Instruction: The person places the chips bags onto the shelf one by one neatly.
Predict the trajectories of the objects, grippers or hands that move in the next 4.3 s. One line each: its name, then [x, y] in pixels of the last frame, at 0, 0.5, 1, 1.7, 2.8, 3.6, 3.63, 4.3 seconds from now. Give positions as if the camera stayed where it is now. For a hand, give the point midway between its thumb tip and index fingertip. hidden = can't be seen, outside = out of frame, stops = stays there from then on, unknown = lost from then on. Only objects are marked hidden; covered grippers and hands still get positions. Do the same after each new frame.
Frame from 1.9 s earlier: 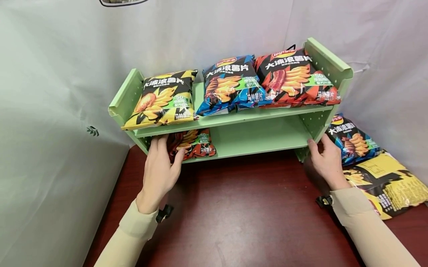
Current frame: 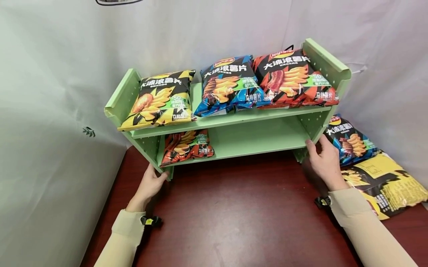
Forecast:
yellow and black chips bag: [383, 184] [383, 184] [383, 184] [383, 184] [377, 180] [378, 179] [378, 179] [371, 188]
right hand: [310, 137] [310, 137] [309, 136] [325, 167] [352, 186] [366, 191] [366, 192] [360, 201]

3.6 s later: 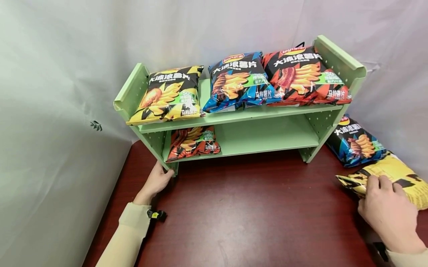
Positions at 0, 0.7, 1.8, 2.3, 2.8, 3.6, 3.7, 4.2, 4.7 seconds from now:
yellow and black chips bag: [388, 180] [380, 190] [331, 203] [308, 205] [283, 207] [268, 214] [269, 214] [263, 214] [261, 214]
right hand: [375, 193] [369, 203] [334, 204] [313, 204] [297, 203] [280, 205] [280, 205] [279, 197] [284, 193]

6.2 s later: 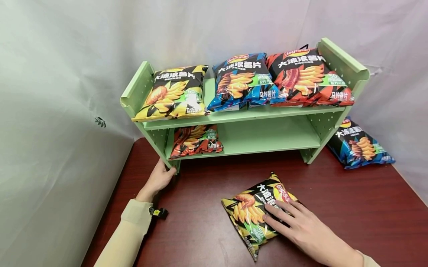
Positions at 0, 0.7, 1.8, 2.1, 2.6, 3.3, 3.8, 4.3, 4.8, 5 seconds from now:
yellow and black chips bag: [261, 211] [259, 207] [260, 208] [257, 207] [255, 207] [253, 206] [251, 206] [248, 207] [246, 208] [245, 209]
right hand: [271, 225] [275, 217] [290, 204] [281, 196] [273, 198] [267, 206] [269, 207] [264, 203] [251, 204] [249, 204]

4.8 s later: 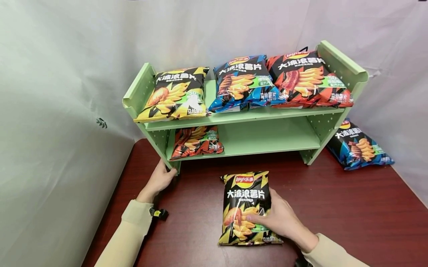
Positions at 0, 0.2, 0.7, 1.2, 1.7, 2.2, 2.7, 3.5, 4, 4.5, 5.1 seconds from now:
yellow and black chips bag: [247, 208] [246, 210] [245, 209] [252, 211] [270, 192] [276, 156] [262, 136] [245, 134] [242, 134] stops
right hand: [251, 204] [250, 205] [249, 207] [261, 202] [278, 185] [283, 151] [268, 119] [245, 119] [243, 121] [249, 119] [269, 138]

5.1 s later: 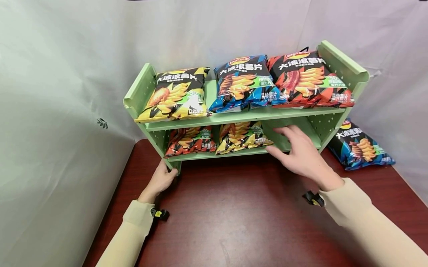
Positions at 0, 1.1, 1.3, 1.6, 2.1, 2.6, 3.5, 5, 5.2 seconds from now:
blue and black chips bag: [358, 146] [358, 146] [358, 146] [357, 145] [357, 145] [358, 145] [362, 149] [306, 205] [293, 205]
right hand: [269, 138] [356, 149] [357, 145] [353, 140] [350, 141] [352, 142] [364, 148] [312, 211] [298, 213]

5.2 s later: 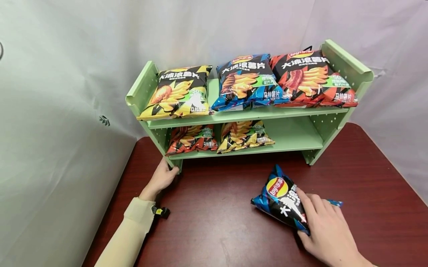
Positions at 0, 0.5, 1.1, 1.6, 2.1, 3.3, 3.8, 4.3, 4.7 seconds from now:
blue and black chips bag: [294, 205] [285, 206] [286, 207] [286, 207] [285, 207] [284, 207] [282, 206] [283, 207] [288, 205]
right hand: [299, 212] [287, 213] [310, 217] [308, 228] [295, 227] [289, 223] [290, 221] [291, 222] [298, 222]

